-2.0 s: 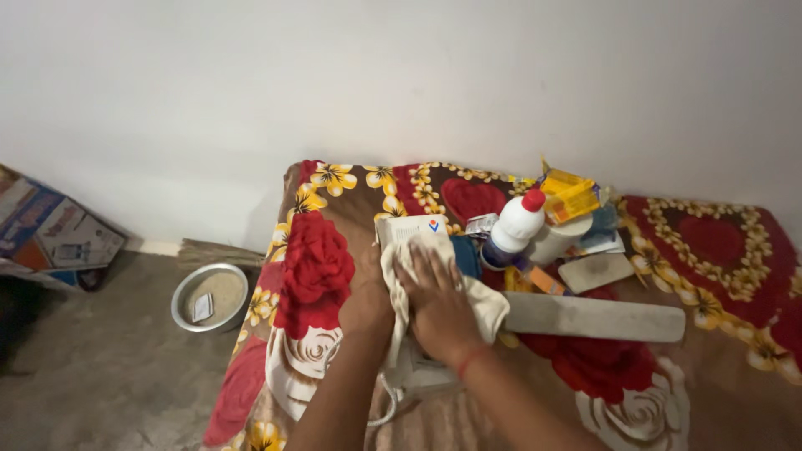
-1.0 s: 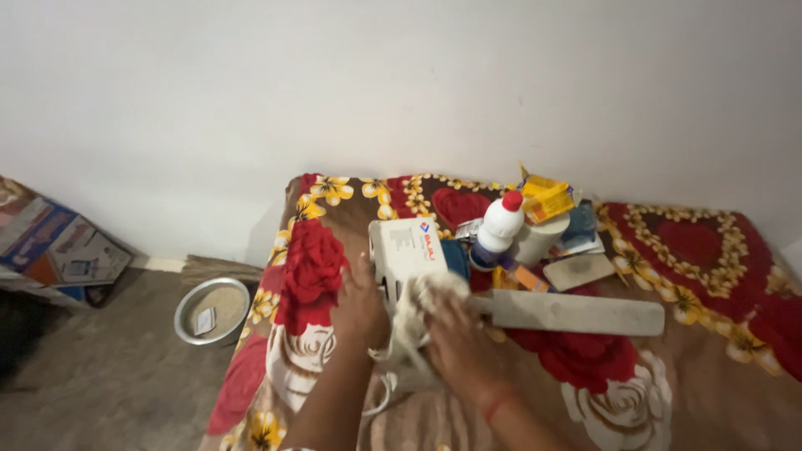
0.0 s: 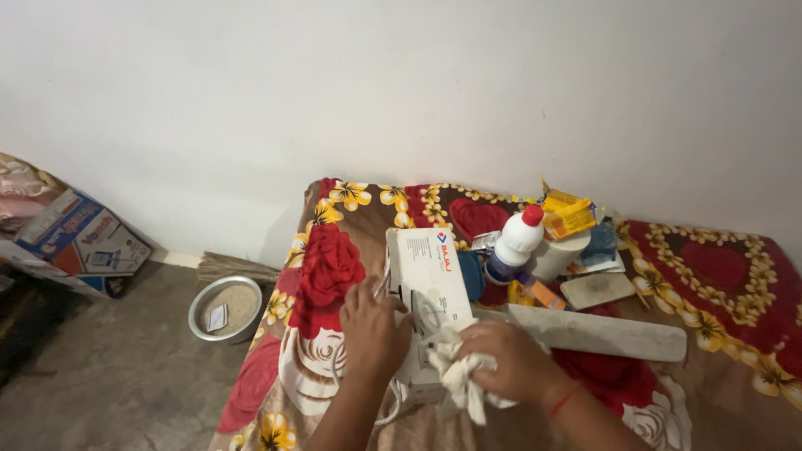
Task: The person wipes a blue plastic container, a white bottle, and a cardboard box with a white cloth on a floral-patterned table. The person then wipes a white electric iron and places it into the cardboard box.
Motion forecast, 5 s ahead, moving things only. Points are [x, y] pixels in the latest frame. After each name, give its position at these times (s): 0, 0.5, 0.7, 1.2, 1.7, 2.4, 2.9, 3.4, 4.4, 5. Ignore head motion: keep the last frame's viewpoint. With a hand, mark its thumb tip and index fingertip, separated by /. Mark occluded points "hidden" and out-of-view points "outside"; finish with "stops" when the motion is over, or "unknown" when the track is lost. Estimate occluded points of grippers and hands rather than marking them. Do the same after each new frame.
white cloth: [464, 371] [538, 293] [568, 271] [474, 274] [533, 268] [413, 263] [403, 284] [420, 361] [401, 268] [405, 359]
left hand: [411, 322]/[400, 305] [484, 295]/[450, 262] [479, 342]/[462, 296] [455, 356]/[418, 292] [424, 305]/[407, 285] [406, 323]/[390, 287] [399, 324]/[389, 297] [395, 323]/[375, 290] [388, 326]/[380, 317] [364, 315]/[370, 312]
right hand: [475, 373]/[463, 359] [556, 287]/[541, 265] [600, 253]/[590, 233] [469, 281]/[456, 251] [546, 260]/[536, 253] [419, 277]/[408, 241] [419, 313]/[399, 277] [450, 413]/[423, 371] [415, 289]/[393, 255] [415, 382]/[397, 353]

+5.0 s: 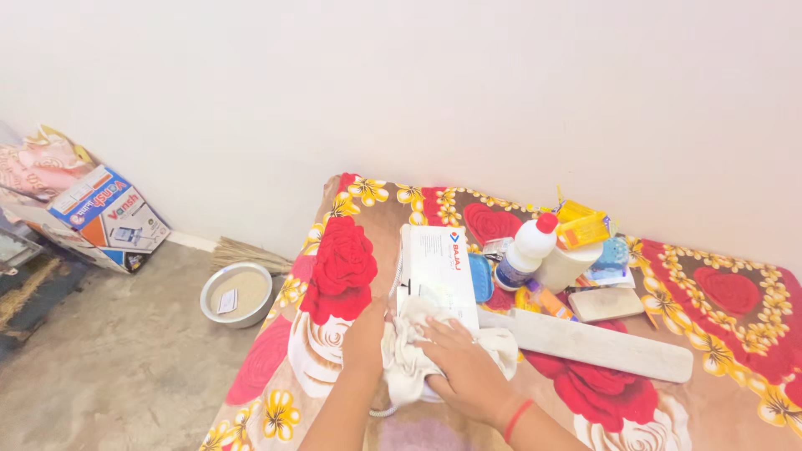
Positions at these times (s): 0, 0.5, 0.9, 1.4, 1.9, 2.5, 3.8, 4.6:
white cloth: [426, 351] [471, 340] [440, 317] [433, 305] [504, 360] [566, 281] [533, 326] [635, 311]
white cardboard iron box: [439, 303] [437, 319] [440, 311] [441, 315] [447, 315] [450, 319] [456, 311] [456, 311]
white electric iron with cord: [446, 314] [446, 314] [446, 314] [446, 314] [446, 314] [446, 314] [448, 311] [593, 334]
left hand: [386, 305]/[392, 303] [416, 324]/[412, 295] [411, 328]/[410, 307] [411, 328]/[406, 299] [447, 324]/[399, 290] [461, 365]/[435, 315] [454, 299]/[451, 306] [595, 352]/[584, 332]
right hand: [434, 375]/[418, 345] [474, 297]/[460, 279] [433, 315]/[425, 272] [434, 315]/[420, 280] [527, 359]/[520, 336] [584, 288]/[589, 262] [554, 317]/[559, 293] [640, 306]/[615, 294]

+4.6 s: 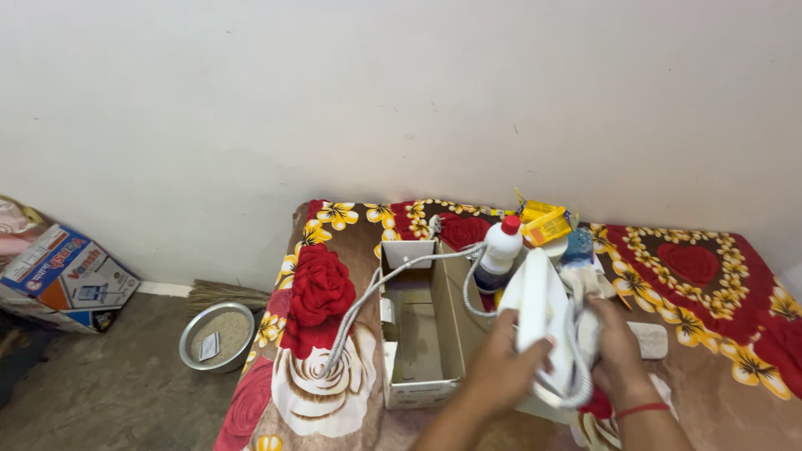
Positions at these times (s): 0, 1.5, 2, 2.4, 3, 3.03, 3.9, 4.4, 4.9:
white cloth: [586, 301] [568, 313] [519, 322] [536, 336] [494, 317] [494, 312] [528, 284] [563, 271] [548, 243]
white electric iron with cord: [544, 326] [531, 359] stops
left hand: [551, 342]/[541, 326] [396, 311]/[354, 276] [467, 266]/[471, 264] [516, 283]/[484, 242] [466, 290]/[462, 280] [461, 291]/[454, 282] [501, 249]/[493, 245] [540, 182]/[556, 188] [467, 234]/[454, 231]
right hand: [589, 296]/[568, 288] [580, 306]/[597, 285] [530, 316]/[532, 286] [543, 300]/[535, 277] [486, 309]/[476, 280] [496, 298]/[486, 271] [519, 267]/[527, 197] [550, 261]/[552, 235] [549, 238]/[572, 206]

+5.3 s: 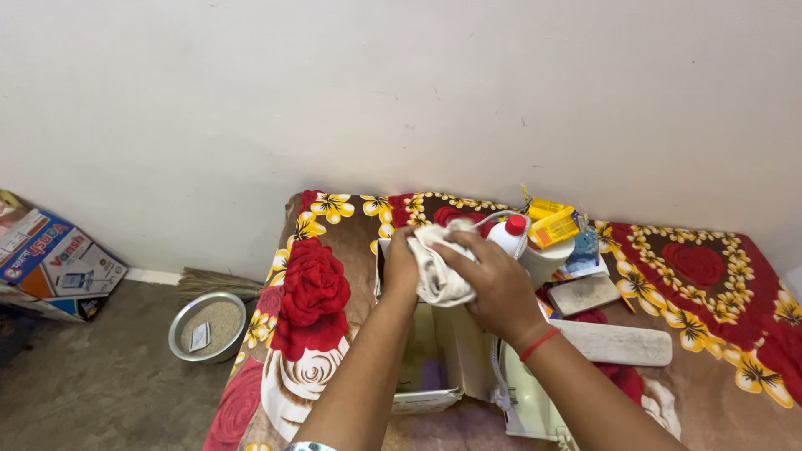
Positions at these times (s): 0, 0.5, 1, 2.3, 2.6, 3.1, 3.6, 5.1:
white cloth: [441, 263] [526, 262] [389, 286] [399, 348] [402, 326] [402, 399] [392, 376] [437, 321]
white cardboard iron box: [424, 328] [420, 324] [403, 324] [405, 317] [410, 322] [402, 320] [404, 320] [383, 312]
left hand: [434, 242]/[418, 228] [387, 321]/[367, 290] [370, 302]/[370, 274] [369, 315]/[365, 275] [377, 313]/[370, 278] [362, 318]/[358, 276] [365, 318]/[361, 276] [407, 317]/[419, 294]
right hand: [456, 282]/[437, 247] [539, 254]/[548, 233] [398, 296]/[402, 259] [406, 400]/[399, 391] [398, 311]/[396, 275] [428, 395]/[423, 394] [403, 415]/[398, 400] [455, 311]/[452, 299]

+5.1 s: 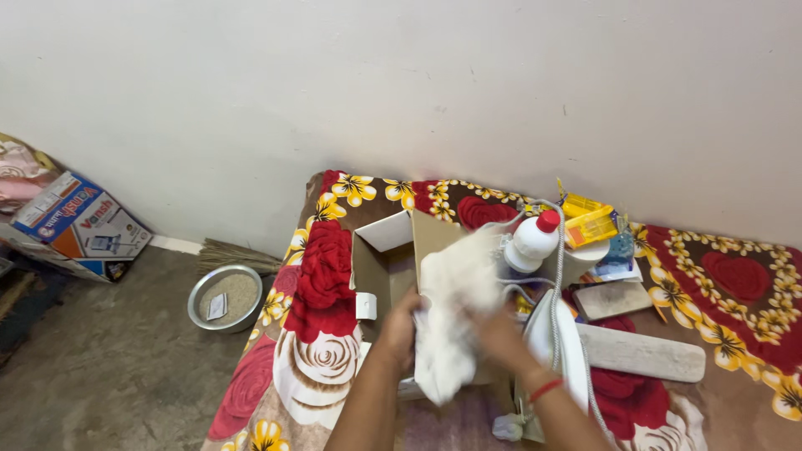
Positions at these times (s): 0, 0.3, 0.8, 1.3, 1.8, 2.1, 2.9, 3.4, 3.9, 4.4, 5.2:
white cloth: [454, 307] [400, 332] [404, 328] [396, 320] [389, 263] [410, 225] [394, 264] [383, 256] [379, 240] [399, 350] [504, 242]
white cardboard iron box: [401, 294] [374, 292] [373, 293] [388, 279] [405, 295] [409, 297] [398, 300] [404, 306] [400, 305] [401, 297] [379, 252]
left hand: [424, 301]/[436, 278] [390, 270]/[410, 277] [376, 273]/[397, 270] [371, 248]/[382, 246] [387, 251]/[392, 240] [380, 254]/[386, 248] [350, 250]/[397, 246] [366, 256]/[388, 259] [357, 263]/[366, 250] [365, 276]/[370, 265] [423, 286]/[430, 278]
right hand: [473, 298]/[470, 286] [408, 345]/[411, 309] [414, 301]/[417, 267] [416, 330]/[400, 300] [396, 289]/[402, 252] [410, 262]/[416, 233] [400, 303]/[396, 260] [397, 299]/[388, 270] [392, 280]/[381, 250] [409, 397]/[409, 362] [528, 246]/[537, 216]

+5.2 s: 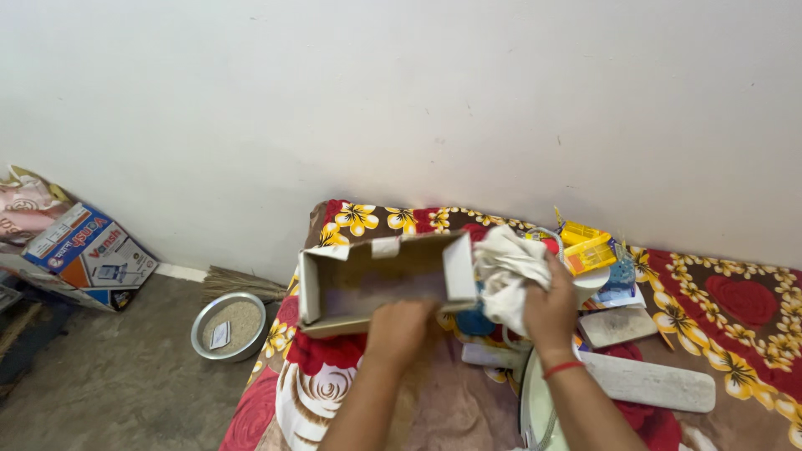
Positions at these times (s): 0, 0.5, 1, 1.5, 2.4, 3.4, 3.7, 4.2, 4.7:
white cloth: [509, 273] [475, 320] [528, 274] [451, 241] [504, 281] [558, 251] [544, 290] [442, 297] [445, 304]
white cardboard iron box: [386, 283] [377, 311] [388, 286] [400, 294] [413, 296] [481, 314] [455, 327] [411, 336] [387, 342]
left hand: [430, 317]/[436, 309] [469, 350]/[446, 320] [444, 268]/[431, 248] [413, 251]/[420, 229] [438, 264]/[461, 267] [450, 289]/[464, 272] [426, 283]/[437, 286] [400, 276]/[395, 288] [381, 263]/[381, 293]
right hand: [533, 277]/[541, 247] [488, 321]/[482, 300] [556, 275]/[544, 259] [451, 255]/[460, 217] [515, 247]/[520, 212] [559, 226]/[551, 211] [566, 248]/[557, 234] [441, 279]/[441, 257] [443, 289]/[437, 274]

